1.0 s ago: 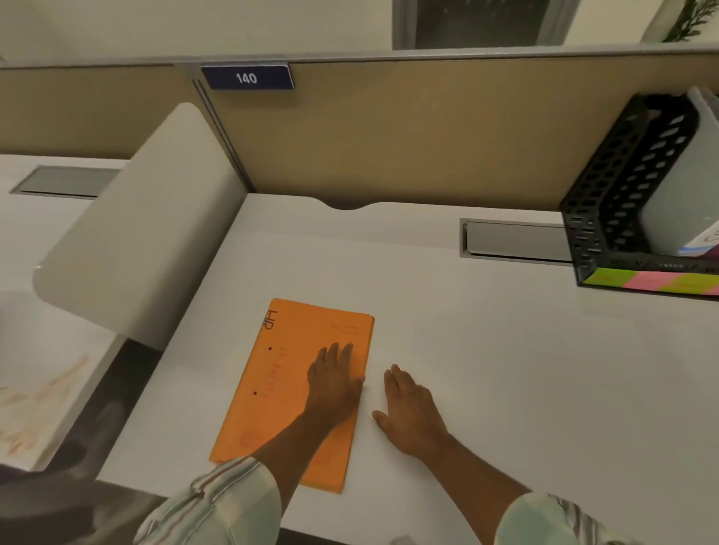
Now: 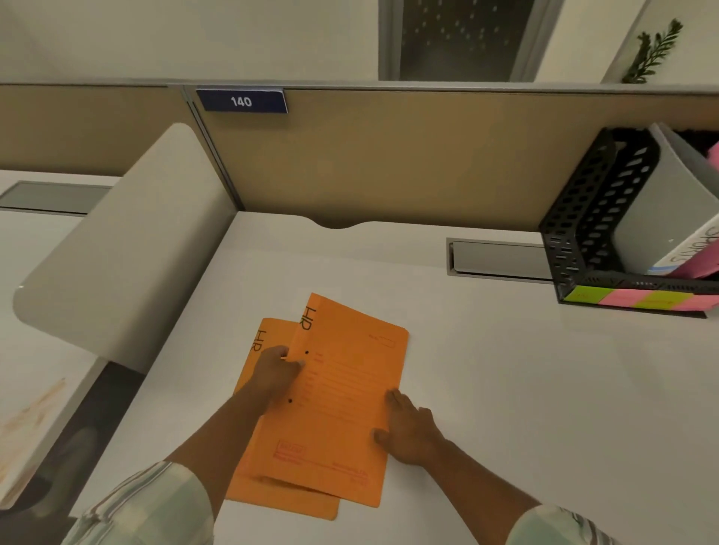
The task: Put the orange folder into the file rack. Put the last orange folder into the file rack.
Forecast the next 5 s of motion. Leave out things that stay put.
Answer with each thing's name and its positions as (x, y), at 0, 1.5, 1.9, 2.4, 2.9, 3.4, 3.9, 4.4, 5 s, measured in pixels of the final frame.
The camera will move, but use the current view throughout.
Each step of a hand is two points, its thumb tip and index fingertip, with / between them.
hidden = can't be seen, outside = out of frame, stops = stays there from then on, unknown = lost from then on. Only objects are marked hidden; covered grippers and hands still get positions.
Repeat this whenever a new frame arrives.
orange HR folder: (335, 399) outside outside (645, 189) (639, 193) (627, 206) stops
orange HR folder: (261, 433) (261, 433) (261, 433) (261, 433) (261, 433) (261, 433) (261, 433) (261, 433) (299, 412)
left hand: (304, 359)/(306, 361) outside outside (648, 232)/(654, 233) (651, 242)/(645, 240) (600, 321)/(574, 288) (512, 377)/(487, 339) (382, 396)/(361, 364) (274, 389)/(244, 375)
right hand: (376, 425)/(389, 389) outside outside (701, 199)/outside (687, 231)/outside (616, 331)/(642, 298) (539, 380)/(561, 344) (409, 407)/(425, 366) (330, 438)/(338, 393)

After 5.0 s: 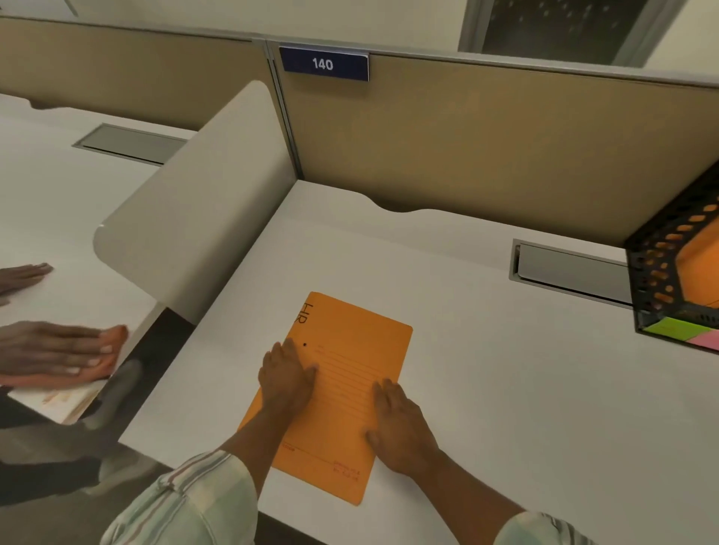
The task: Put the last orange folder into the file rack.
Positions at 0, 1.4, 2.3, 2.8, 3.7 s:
orange HR folder: (335, 391) (508, 389) outside outside outside
left hand: (315, 364)/(287, 345) (511, 362)/(495, 339) outside outside outside
right hand: (365, 425)/(378, 381) (514, 377)/(546, 348) outside outside outside

